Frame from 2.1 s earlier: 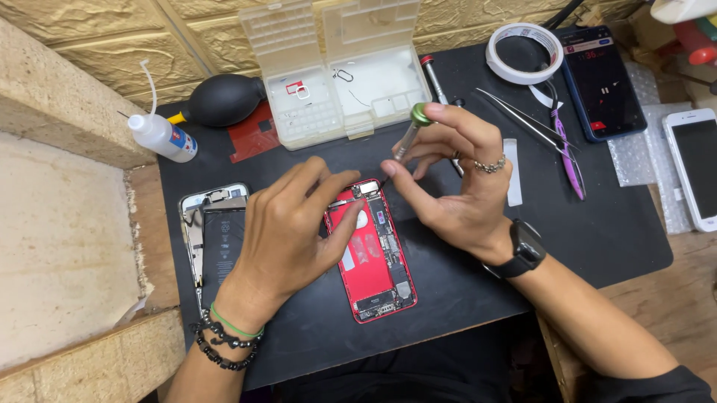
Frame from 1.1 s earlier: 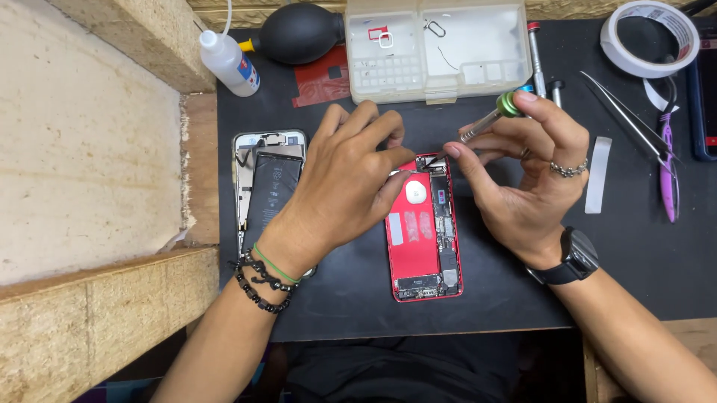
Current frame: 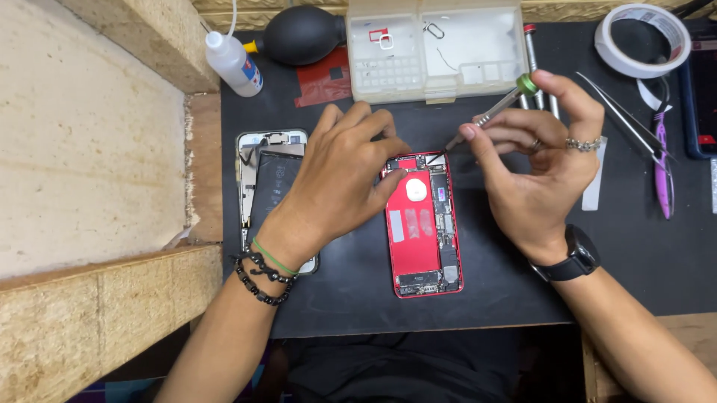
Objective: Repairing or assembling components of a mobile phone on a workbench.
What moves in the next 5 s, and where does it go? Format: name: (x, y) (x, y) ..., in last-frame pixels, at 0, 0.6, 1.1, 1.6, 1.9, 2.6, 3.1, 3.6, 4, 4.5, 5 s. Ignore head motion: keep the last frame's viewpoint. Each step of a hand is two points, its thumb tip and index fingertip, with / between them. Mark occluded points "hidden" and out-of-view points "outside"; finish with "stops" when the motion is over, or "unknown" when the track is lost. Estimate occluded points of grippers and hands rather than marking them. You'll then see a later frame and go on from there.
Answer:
green-capped precision screwdriver: (485, 119) (477, 123) (483, 117) (480, 123) (480, 127) (481, 133) (479, 138) (471, 150) (465, 158) (456, 154) (455, 151)
right hand: (466, 124)/(539, 84) (459, 124)/(531, 91) (465, 116)/(536, 80) (464, 122)/(538, 92) (461, 125)/(538, 95) (458, 133)/(535, 110) (454, 140)/(527, 116) (452, 147)/(519, 141) (445, 159)/(515, 160) (440, 159)/(502, 155) (445, 155)/(497, 144)

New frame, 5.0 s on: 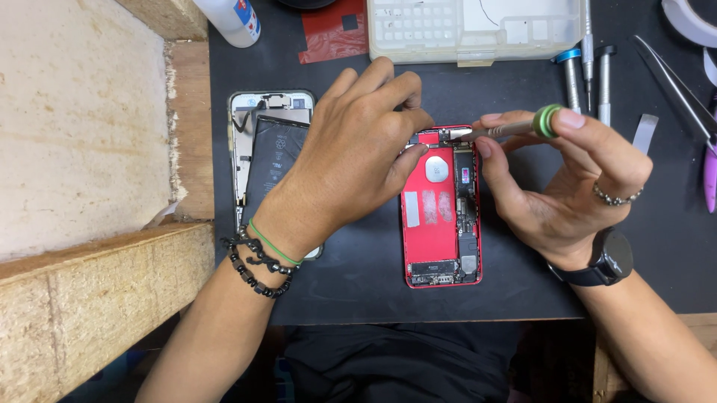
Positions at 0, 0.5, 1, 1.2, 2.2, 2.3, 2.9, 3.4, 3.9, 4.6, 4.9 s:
green-capped precision screwdriver: (504, 130) (508, 121) (507, 125) (506, 126) (516, 119) (514, 119) (517, 114) (520, 115) (523, 115) (530, 108) (526, 109)
right hand: (485, 133)/(571, 127) (485, 129)/(576, 109) (479, 131)/(566, 118) (478, 135)/(567, 120) (484, 131)/(580, 106) (472, 132)/(578, 104) (485, 124)/(589, 94) (486, 126)/(591, 96) (487, 126)/(595, 100) (497, 116)/(611, 83) (489, 118)/(601, 88)

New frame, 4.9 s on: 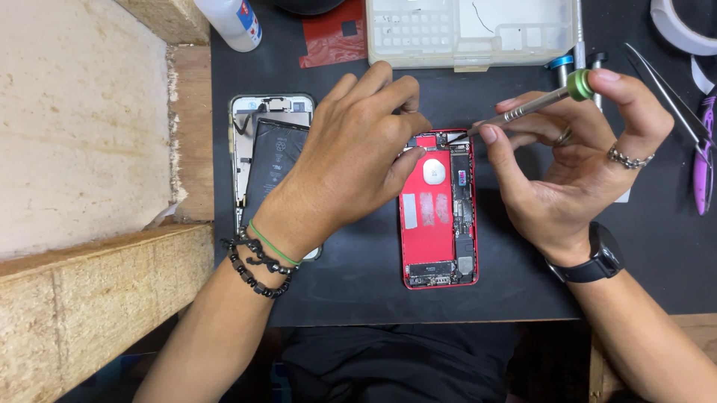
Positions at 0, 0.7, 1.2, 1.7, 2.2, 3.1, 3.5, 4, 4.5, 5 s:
green-capped precision screwdriver: (521, 111) (517, 117) (515, 117) (513, 122) (514, 123) (547, 147) (536, 144) stops
metal tweezers: (672, 96) (672, 96) (672, 96) (672, 96) (672, 96) (672, 96) (672, 96) (662, 95) (664, 108) (557, 161)
left hand: (419, 149)/(417, 138) (420, 152)/(416, 139) (418, 152)/(415, 139) (422, 150)/(417, 138) (423, 152)/(416, 139) (431, 148)/(435, 128) (434, 147)/(441, 122) (436, 147)/(434, 128) (426, 147)/(427, 132) (422, 148)/(415, 140)
right hand: (486, 120)/(592, 90) (479, 122)/(592, 95) (479, 124)/(586, 96) (479, 127)/(576, 97) (479, 130)/(578, 102) (544, 164)/(558, 91) (575, 136)/(620, 80) (661, 116)/(670, 105) (608, 118)/(649, 95) (507, 155)/(540, 152)

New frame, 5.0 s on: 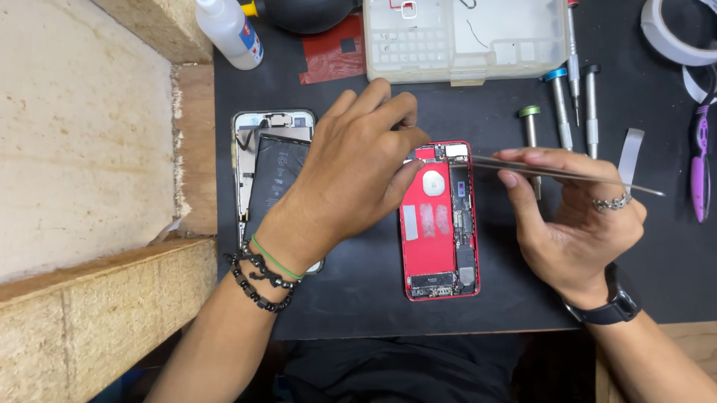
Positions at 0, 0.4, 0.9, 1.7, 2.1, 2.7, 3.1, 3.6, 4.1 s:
metal tweezers: (555, 174) (550, 177) (548, 175) (561, 166) (588, 151) (626, 18) outside outside outside
left hand: (422, 161)/(415, 153) (420, 162)/(413, 154) (420, 162)/(413, 153) (420, 161)/(413, 153) (420, 162)/(416, 153) (412, 157)/(411, 149) (406, 145)/(395, 148) stops
right hand: (506, 168)/(537, 164) (499, 167)/(529, 166) (497, 166)/(525, 165) (509, 158)/(536, 158) (531, 150)/(561, 146) (570, 20)/(609, 9) outside outside outside

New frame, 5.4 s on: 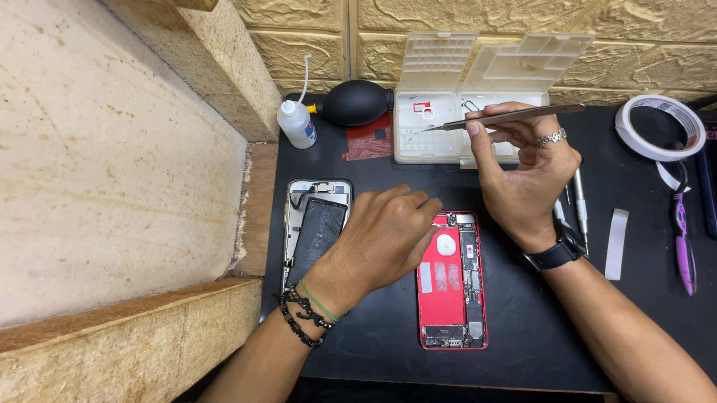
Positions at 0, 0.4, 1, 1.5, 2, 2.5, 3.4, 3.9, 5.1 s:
metal tweezers: (504, 118) (501, 117) (509, 118) (688, 121) (622, 234) (658, 210) (658, 222) stops
left hand: (427, 223)/(420, 225) (426, 224)/(421, 224) (428, 224)/(421, 226) (435, 231)/(430, 220) (448, 230)/(443, 215) (452, 229)/(444, 214) (441, 229)/(441, 217) (440, 225)/(430, 223) (442, 233)/(415, 241)
right hand: (473, 121)/(492, 113) (469, 121)/(485, 114) (476, 120)/(494, 111) (641, 134)/(655, 95) (600, 242)/(610, 231) (647, 223)/(654, 213) (526, 235)/(553, 185) (543, 231)/(537, 194) (533, 220)/(540, 194)

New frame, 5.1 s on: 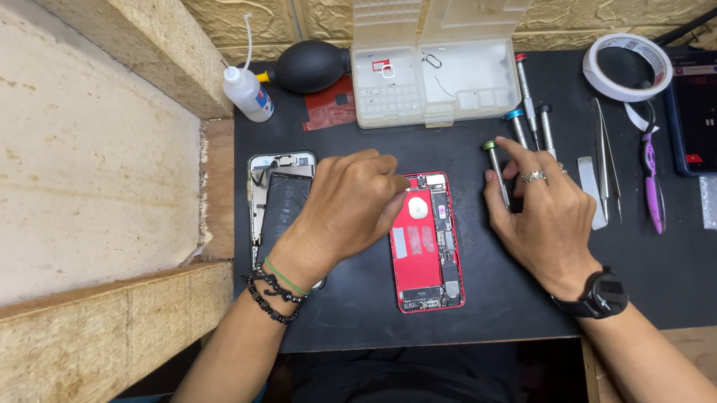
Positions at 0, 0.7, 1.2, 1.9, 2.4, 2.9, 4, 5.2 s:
green-capped precision screwdriver: (501, 186) (501, 186) (501, 186) (501, 186) (501, 186) (501, 186) (501, 186) (516, 178)
left hand: (405, 192)/(379, 204) (389, 188)/(393, 179) (390, 191)/(395, 189) (392, 189)/(399, 189) (387, 203)/(388, 189) (387, 200)/(388, 184) (380, 198)/(367, 212) (389, 206)/(382, 179)
right hand: (496, 169)/(500, 141) (492, 168)/(503, 143) (453, 176)/(427, 173) (556, 125)/(564, 113) (535, 146)/(547, 128) (500, 181)/(508, 158) (489, 197)/(502, 157) (501, 181)/(553, 174)

